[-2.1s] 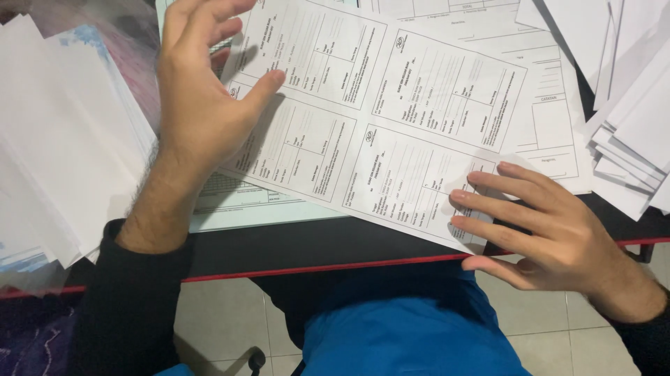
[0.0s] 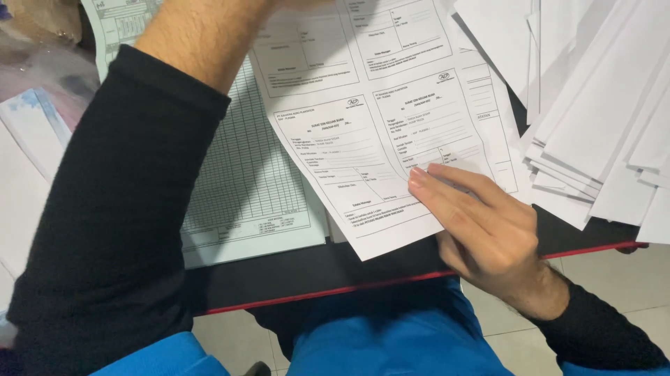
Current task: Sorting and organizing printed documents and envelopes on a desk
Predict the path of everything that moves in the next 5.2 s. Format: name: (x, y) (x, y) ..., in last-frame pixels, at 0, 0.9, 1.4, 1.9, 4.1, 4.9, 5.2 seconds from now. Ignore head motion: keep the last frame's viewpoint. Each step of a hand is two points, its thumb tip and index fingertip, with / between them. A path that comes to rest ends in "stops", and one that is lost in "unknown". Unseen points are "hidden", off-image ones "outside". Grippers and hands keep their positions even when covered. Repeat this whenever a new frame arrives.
white sheet printed with four forms: (366, 87) (353, 92) (374, 94) (358, 101) (379, 84) stops
right hand: (467, 194)/(414, 185) (441, 212)/(411, 198) (489, 219)/(429, 196) (461, 222)/(414, 205) (406, 218)/(386, 208) (384, 236)/(375, 211) (374, 252)/(365, 184)

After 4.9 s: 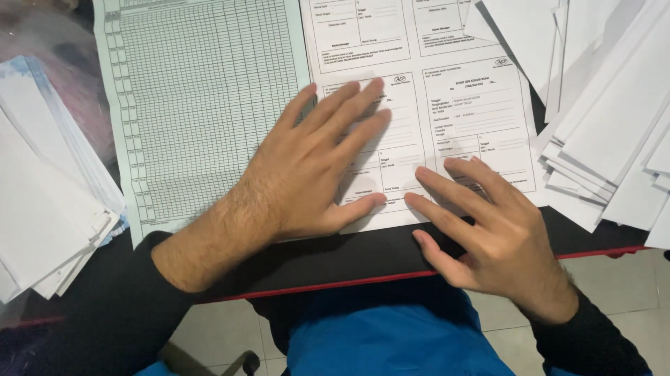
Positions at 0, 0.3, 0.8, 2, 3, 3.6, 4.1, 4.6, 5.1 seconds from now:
left hand: (385, 199)/(386, 112) (387, 211)/(394, 120) (391, 91)/(408, 33) (331, 180)/(298, 80) (282, 201)/(281, 183) (287, 223)/(287, 172) (329, 234)/(294, 180) (298, 226)/(297, 221) (294, 211)/(297, 213)
right hand: (416, 226)/(409, 198) (402, 242)/(400, 169) (400, 246)/(394, 178) (397, 243)/(393, 172) (397, 241)/(391, 171) (398, 242)/(393, 171) (396, 240)/(394, 173) (396, 241)/(394, 173) (399, 231)/(393, 172)

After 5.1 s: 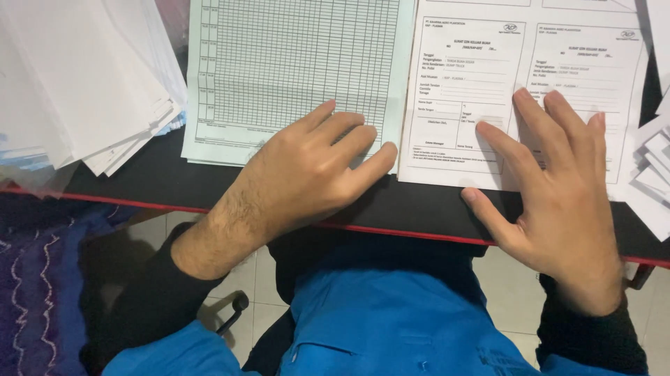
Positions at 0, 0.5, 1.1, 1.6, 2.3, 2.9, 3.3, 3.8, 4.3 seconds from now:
left hand: (374, 142)/(378, 145) (424, 145)/(433, 153) (422, 143)/(428, 165) (477, 138)/(527, 67) (510, 121)/outside (507, 126)/outside (510, 124)/outside (528, 116)/outside (522, 114)/outside
right hand: (468, 194)/(484, 129) outside outside (567, 182)/(583, 149) (525, 182)/(542, 133) (497, 155)/(514, 66) (509, 239)/(540, 150) outside outside

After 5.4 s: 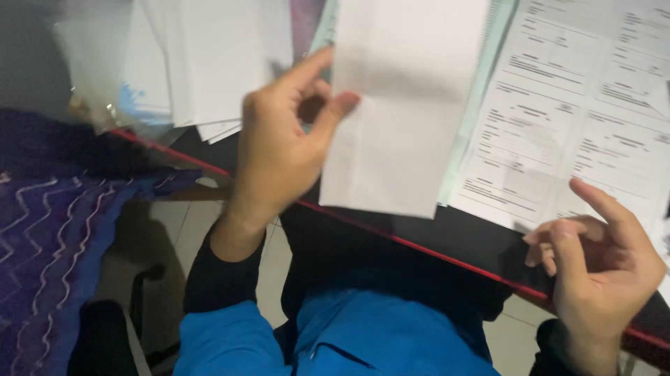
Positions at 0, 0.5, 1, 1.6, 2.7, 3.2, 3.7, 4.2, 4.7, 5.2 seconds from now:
white envelope: (400, 89) (306, 64) (244, 48) (224, 71) stops
white envelope: hidden hidden hidden hidden outside outside outside outside (634, 167) (618, 176)
white envelope: hidden hidden hidden hidden hidden outside outside outside outside (644, 244)
right hand: (562, 215)/(576, 183) (560, 221)/(545, 236) (544, 241)/(540, 255) outside outside outside outside outside outside outside

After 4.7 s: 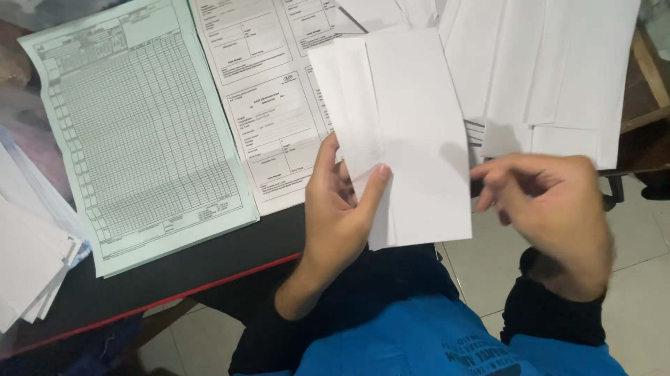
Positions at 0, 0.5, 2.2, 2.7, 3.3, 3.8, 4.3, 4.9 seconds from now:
white envelope: (330, 104) (325, 117) (356, 165) (337, 187) (308, 176) (225, 202) outside outside
white envelope: (581, 52) (587, 58) (343, 164) hidden hidden hidden hidden hidden
white envelope: hidden hidden (574, 88) (343, 191) (312, 178) (225, 202) outside outside
left hand: (390, 171)/(366, 127) (375, 177)/(350, 147) (345, 179)/(324, 137) (303, 239)/(277, 182) (324, 329)/(229, 232) (188, 291)/(163, 258) outside outside
right hand: (492, 167)/(479, 167) (576, 76)/(635, 47) (600, 89)/outside (362, 208)/(363, 128) (311, 181)/(314, 132) (250, 244)/(238, 175) (214, 300)/(192, 269) (241, 271)/(221, 258)

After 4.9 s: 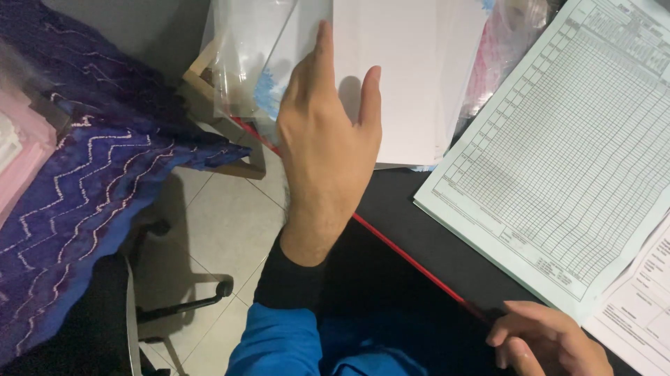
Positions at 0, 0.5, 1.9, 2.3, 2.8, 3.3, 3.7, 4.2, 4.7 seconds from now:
white envelope: (393, 68) (402, 84) stops
white envelope: (393, 68) (402, 84) stops
left hand: (376, 74)/(323, 25) (440, 174)/(431, 121) outside outside outside/(647, 321) outside outside outside/(620, 370) outside
right hand: (512, 335)/(508, 304) outside/(528, 344) outside outside outside outside outside outside outside

